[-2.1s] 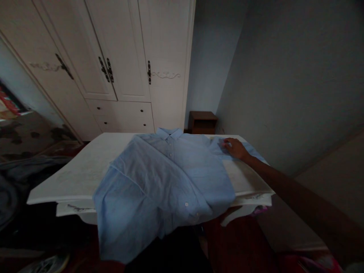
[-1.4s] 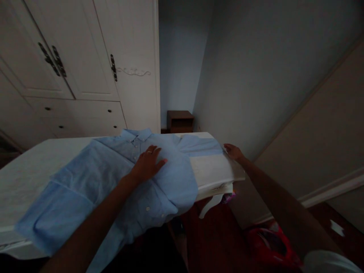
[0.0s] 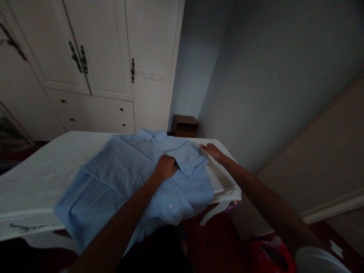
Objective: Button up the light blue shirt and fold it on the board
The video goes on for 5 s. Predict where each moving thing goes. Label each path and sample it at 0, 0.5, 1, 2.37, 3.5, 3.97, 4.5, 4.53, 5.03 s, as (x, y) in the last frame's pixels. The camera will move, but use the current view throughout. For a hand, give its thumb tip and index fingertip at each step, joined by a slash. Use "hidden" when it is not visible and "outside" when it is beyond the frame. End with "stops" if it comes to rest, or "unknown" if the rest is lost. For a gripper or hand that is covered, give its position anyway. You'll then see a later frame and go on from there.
light blue button-up shirt: (139, 182) (141, 182) (142, 178) (139, 191) (144, 188) (144, 187) (147, 182) (148, 182) (154, 180)
left hand: (177, 164)/(177, 163) (180, 166)/(179, 165) (172, 151)/(173, 151) (108, 247)/(105, 240) unknown

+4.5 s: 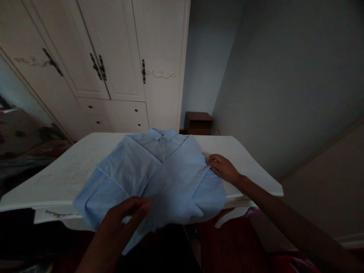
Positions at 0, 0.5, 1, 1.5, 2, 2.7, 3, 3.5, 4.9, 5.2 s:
light blue button-up shirt: (156, 180) (162, 179) (163, 177) (165, 178) (165, 177) (165, 178) (164, 181) (167, 181) hidden (157, 184)
left hand: (150, 207)/(146, 204) (198, 133)/(189, 135) (191, 134)/(189, 133) (193, 135)/(193, 135) (193, 137)/(194, 138) (194, 134)/(194, 133) (200, 148)/(200, 142) (196, 132)/(196, 136) unknown
right hand: (211, 166)/(206, 166) (210, 164)/(208, 164) (211, 165)/(206, 162) (212, 164)/(207, 163) (210, 161)/(207, 161) (210, 160)/(205, 156) (206, 166)/(201, 159) (207, 165)/(203, 161) (223, 175)/(223, 166) (226, 215)/(224, 211)

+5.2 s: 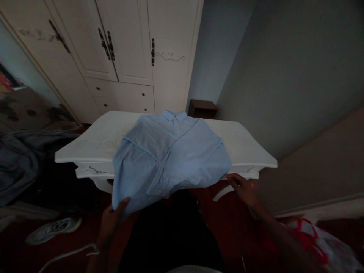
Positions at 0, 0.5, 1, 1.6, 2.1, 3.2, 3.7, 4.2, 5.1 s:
light blue button-up shirt: (171, 155) (170, 164) (174, 167) (173, 165) (175, 181) (176, 173) (178, 170) (176, 166) (176, 162)
left hand: (130, 199)/(127, 205) (116, 214)/(112, 216) (121, 225)/(116, 225) (129, 228)/(119, 216) (84, 248)/(84, 241) (113, 220)/(108, 222) (136, 234)/(142, 198) (122, 214)/(145, 207) unknown
right hand: (229, 177)/(227, 176) (214, 188)/(215, 186) (219, 196)/(224, 197) (221, 210)/(224, 194) (239, 205)/(233, 198) (231, 193)/(227, 190) (230, 190)/(230, 185) (226, 190)/(220, 189) (221, 187)/(206, 179)

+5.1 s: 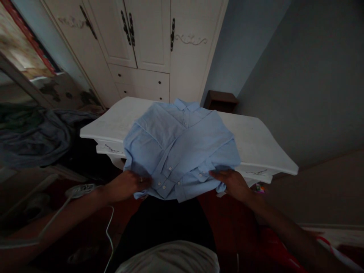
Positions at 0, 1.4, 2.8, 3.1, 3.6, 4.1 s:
light blue button-up shirt: (181, 152) (181, 125) (181, 132) (181, 131) (180, 130) (181, 137)
right hand: (224, 183)/(209, 173) (212, 107)/(212, 107) (210, 114)/(211, 100) (210, 111)/(208, 103) (218, 104)/(219, 107) (217, 110)/(218, 112)

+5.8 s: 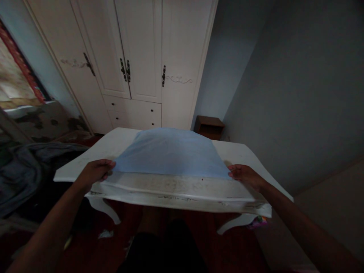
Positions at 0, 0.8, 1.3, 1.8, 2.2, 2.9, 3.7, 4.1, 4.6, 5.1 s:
left hand: (119, 165)/(113, 168) (112, 159)/(109, 166) (166, 137)/(163, 132) unknown
right hand: (228, 175)/(227, 170) (223, 170)/(229, 174) (180, 139)/(183, 133) (178, 141)/(182, 137) (185, 136)/(189, 132) (192, 134)/(192, 136) (203, 138)/(203, 137) (206, 136)/(207, 138) (205, 136)/(203, 138) (195, 134)/(195, 137)

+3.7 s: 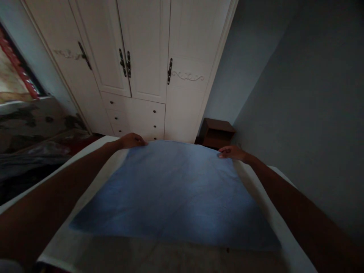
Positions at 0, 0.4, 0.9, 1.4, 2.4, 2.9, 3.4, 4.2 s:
left hand: (147, 143)/(143, 146) (143, 137)/(139, 141) (166, 150)/(163, 145) (166, 151)/(162, 144) (161, 148)/(157, 147) (156, 174)/(151, 162) (137, 206)/(135, 185) (49, 228)/(53, 223)
right hand: (219, 155)/(218, 153) (223, 152)/(223, 155) (221, 152)/(219, 154) (207, 148)/(207, 152) (221, 162)/(216, 156) (216, 228)/(209, 198) unknown

